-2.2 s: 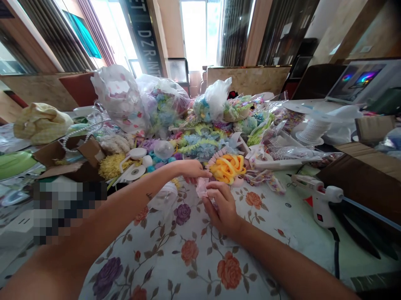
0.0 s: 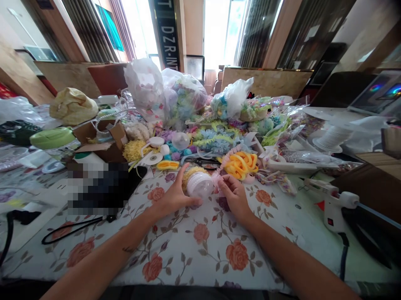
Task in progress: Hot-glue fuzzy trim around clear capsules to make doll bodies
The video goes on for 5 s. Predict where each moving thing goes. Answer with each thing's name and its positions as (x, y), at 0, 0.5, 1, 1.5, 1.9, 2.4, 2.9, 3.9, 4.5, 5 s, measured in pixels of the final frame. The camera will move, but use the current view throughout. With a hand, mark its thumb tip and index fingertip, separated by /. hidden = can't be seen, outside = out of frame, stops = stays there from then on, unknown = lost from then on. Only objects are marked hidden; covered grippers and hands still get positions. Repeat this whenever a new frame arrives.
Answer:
clear capsule with yellow fuzzy trim: (198, 182) (189, 177) (182, 170) stops
pink ruffled ribbon: (217, 179) (216, 178) (210, 187) (205, 190) (206, 196) (214, 190) (213, 184) (204, 175) stops
black-handled scissors: (206, 163) (206, 163) (206, 163) (206, 163) (203, 164) (211, 150) (216, 139) (222, 199) (218, 201) (219, 202)
left hand: (203, 198)/(188, 161) (196, 187)/(180, 161) (205, 196)/(201, 185) (208, 194)/(209, 196) (211, 197)/(213, 201) (205, 187)/(208, 188) (204, 185)/(206, 190) (191, 180)/(193, 184) (188, 176)/(191, 181) (189, 177)/(192, 185)
right hand: (219, 179)/(219, 186) (219, 178)/(218, 184) (214, 191)/(211, 194) (210, 164)/(204, 164) (207, 168)/(207, 165) (211, 156)/(215, 159) (212, 138)/(212, 139) (221, 216)/(229, 213) (214, 220)/(229, 214) (217, 217)/(228, 216)

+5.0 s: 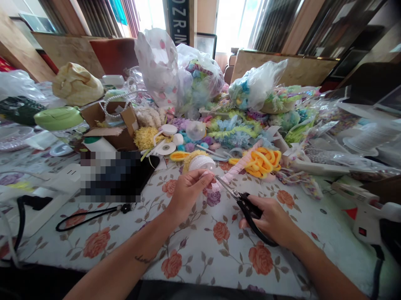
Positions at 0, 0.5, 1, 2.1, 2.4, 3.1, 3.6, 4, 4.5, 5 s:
pink ruffled ribbon: (232, 171) (232, 171) (232, 172) (227, 176) (234, 174) (243, 184) (233, 177) (237, 171) (246, 185) (255, 193)
black-handled scissors: (243, 202) (243, 202) (242, 202) (256, 209) (253, 196) (249, 179) stops
left hand: (215, 174)/(216, 182) (216, 175)/(217, 182) (216, 177)/(216, 182) (211, 171)/(212, 169) (210, 172)/(209, 170) (215, 181)/(210, 181) (204, 197)/(200, 198) (204, 196)/(200, 199) (201, 224)/(201, 229) (216, 187)/(214, 186)
right hand: (239, 217)/(252, 216) (240, 216)/(249, 220) (243, 215)/(245, 222) (264, 214)/(270, 216) (262, 202)/(258, 198) (254, 183)/(244, 167) (264, 137)/(260, 138) (268, 107)/(263, 113) (285, 107)/(278, 112) (281, 139)/(273, 137)

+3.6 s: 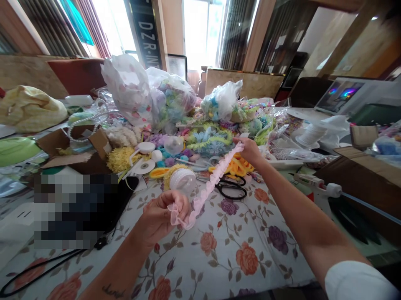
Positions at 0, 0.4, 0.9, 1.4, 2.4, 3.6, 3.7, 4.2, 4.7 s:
clear capsule with yellow fuzzy trim: (181, 179) (181, 179) (181, 179) (181, 179) (180, 181) (178, 176) (189, 187) (200, 201) (202, 193)
pink ruffled ribbon: (208, 187) (204, 180) (212, 192) (223, 198) (214, 205) (213, 237) stops
black-handled scissors: (224, 184) (224, 184) (224, 184) (224, 184) (224, 184) (216, 180) stops
left hand: (180, 211)/(178, 213) (179, 211)/(178, 214) (179, 239)/(181, 244) (194, 198)/(192, 198) (179, 180)/(163, 167) (186, 190)/(165, 157) (195, 205)/(179, 163) (204, 228)/(194, 173) (202, 211)/(187, 180)
right hand: (235, 144)/(233, 145) (232, 119)/(230, 124) (245, 118)/(242, 122) (247, 144)/(241, 144) (210, 194)/(216, 202) (222, 175)/(219, 174) (228, 172)/(223, 169) (206, 230)/(210, 175) (203, 218)/(219, 167)

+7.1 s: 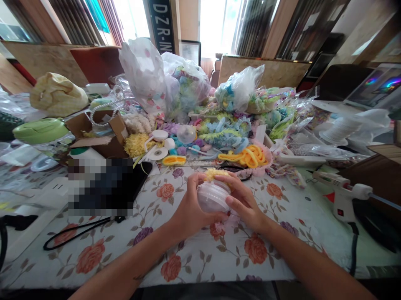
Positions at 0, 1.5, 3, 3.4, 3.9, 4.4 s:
clear capsule with yellow fuzzy trim: (214, 194) (218, 195) (223, 204) (223, 203) (223, 205) (227, 211)
left hand: (227, 214)/(205, 177) (230, 216)/(220, 173) (231, 233)/(228, 186) (232, 229)/(225, 181) (231, 229)/(221, 178) (235, 236)/(229, 183)
right hand: (225, 197)/(216, 179) (227, 193)/(219, 173) (232, 178)/(225, 179) (228, 181)/(224, 178) (227, 182)/(224, 178) (225, 188)/(223, 189)

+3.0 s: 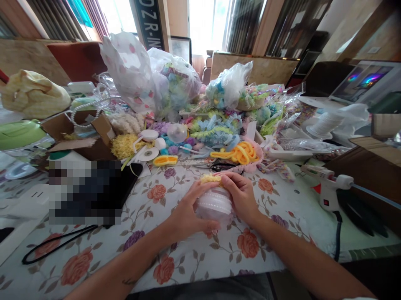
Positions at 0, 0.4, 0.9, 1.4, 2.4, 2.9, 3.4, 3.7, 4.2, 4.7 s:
clear capsule with yellow fuzzy trim: (214, 203) (214, 201) (214, 203) (218, 209) (217, 206) (217, 206) (216, 206) (216, 206) (216, 206) (212, 195)
left hand: (223, 230)/(219, 184) (223, 226)/(216, 179) (222, 227)/(212, 176) (227, 233)/(220, 181) (225, 230)/(219, 182) (225, 229)/(214, 177) (226, 232)/(220, 183) (225, 232)/(220, 185) (224, 224)/(214, 180) (221, 211)/(208, 173)
right hand: (222, 176)/(216, 177) (219, 179)/(215, 177) (218, 180)/(215, 176) (215, 186)/(214, 188) (219, 175)/(216, 181) (214, 184)/(213, 183) (216, 178)/(215, 183) (218, 175)/(216, 184) (219, 172)/(215, 174) (225, 163)/(220, 169)

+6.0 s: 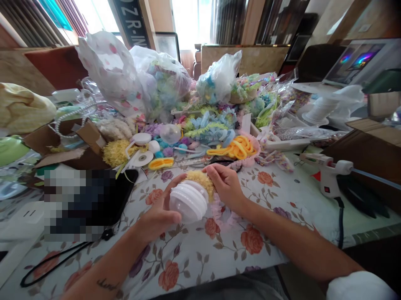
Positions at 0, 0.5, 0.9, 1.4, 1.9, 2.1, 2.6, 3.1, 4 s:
left hand: (183, 213)/(185, 172) (176, 202)/(186, 174) (175, 199)/(181, 172) (181, 229)/(181, 176) (187, 223)/(183, 174) (191, 221)/(184, 173) (193, 226)/(186, 175) (194, 227)/(183, 173) (197, 228)/(192, 180)
right hand: (208, 169)/(207, 180) (204, 174)/(211, 189) (209, 167)/(201, 167) (200, 215)/(182, 183) (200, 202)/(185, 174) (199, 199)/(185, 173) (202, 203)/(182, 186) (200, 204)/(181, 180) (202, 195)/(185, 178)

